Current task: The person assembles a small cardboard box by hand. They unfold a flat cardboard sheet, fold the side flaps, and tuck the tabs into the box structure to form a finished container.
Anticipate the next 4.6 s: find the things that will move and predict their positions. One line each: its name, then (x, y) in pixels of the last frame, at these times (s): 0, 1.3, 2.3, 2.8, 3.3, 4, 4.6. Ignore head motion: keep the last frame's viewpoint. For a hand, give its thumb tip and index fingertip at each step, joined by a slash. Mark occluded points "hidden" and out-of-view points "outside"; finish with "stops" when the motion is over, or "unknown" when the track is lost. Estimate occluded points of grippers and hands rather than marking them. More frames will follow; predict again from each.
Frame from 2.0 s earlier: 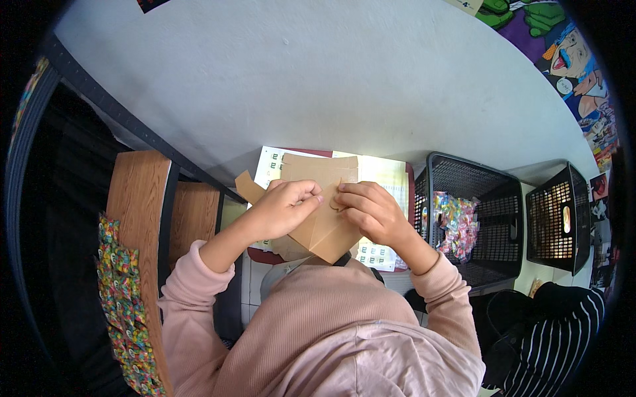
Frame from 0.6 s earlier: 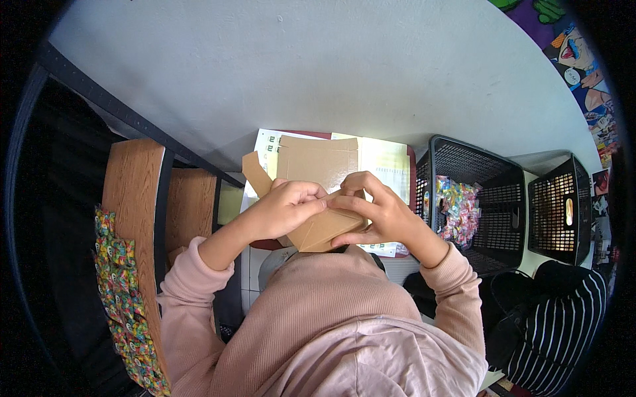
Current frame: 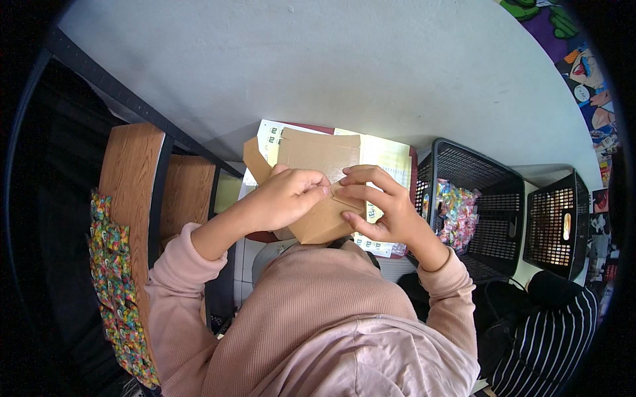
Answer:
brown cardboard box: (314, 210) (315, 210) (311, 197) (314, 199) (311, 192) (313, 173) (319, 198)
left hand: (325, 191)/(322, 192) (323, 192)/(324, 189) (332, 205)/(323, 194) (334, 212)/(323, 197) (330, 212)/(323, 196) (326, 201)/(326, 181) (330, 193)/(328, 172)
right hand: (350, 212)/(345, 194) (349, 216)/(340, 204) (344, 199)/(348, 152) (344, 209)/(333, 154) (341, 205)/(332, 162) (341, 189)/(353, 155) (350, 196)/(345, 184)

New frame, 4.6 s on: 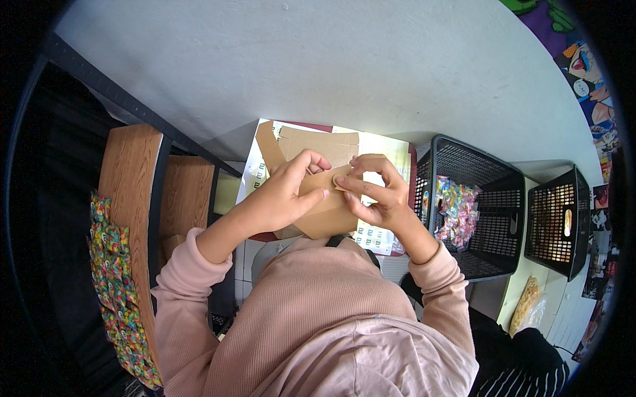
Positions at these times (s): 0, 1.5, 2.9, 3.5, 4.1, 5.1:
brown cardboard box: (316, 197) (313, 192) (351, 154) (341, 159) (310, 212) (327, 218)
left hand: (327, 191)/(325, 170) (326, 190)/(331, 175) (323, 237)/(316, 201) (293, 200)/(286, 156) (266, 209)/(263, 197) (322, 190)/(326, 185)
right hand: (348, 193)/(342, 181) (346, 201)/(346, 163) (414, 183)/(399, 162) (385, 197)/(389, 162) (354, 198)/(353, 179) (347, 205)/(356, 185)

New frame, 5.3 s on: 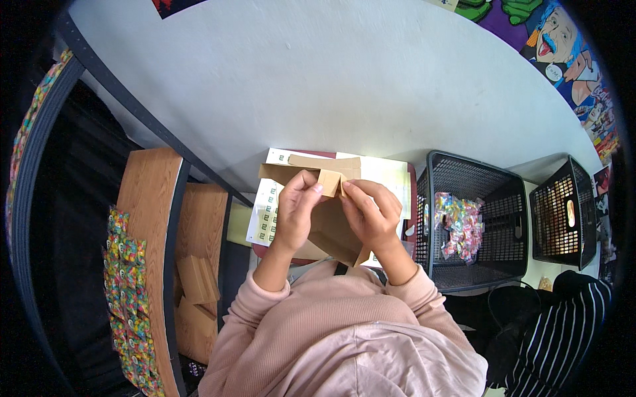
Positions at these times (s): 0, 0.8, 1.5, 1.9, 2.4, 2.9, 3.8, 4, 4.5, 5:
brown cardboard box: (326, 210) (324, 179) (321, 169) (332, 160) (365, 176) (402, 224) (398, 245) (386, 243) (377, 223) (361, 222)
left hand: (318, 183)/(325, 186) (335, 170)/(329, 155) (334, 162)/(324, 151) (335, 161)/(328, 147) (370, 177)/(366, 160) (415, 227)/(417, 219) (412, 242)/(417, 233) (405, 243)/(410, 234) (388, 231)/(384, 230) (371, 227)/(369, 224)
right hand: (345, 196)/(348, 182) (359, 156)/(359, 146) (350, 150)/(357, 126) (350, 158)/(361, 132) (385, 176)/(399, 158) (434, 231)/(450, 216) (435, 247)/(462, 225) (425, 246)/(454, 220) (405, 232)/(431, 210) (385, 229)/(410, 203)

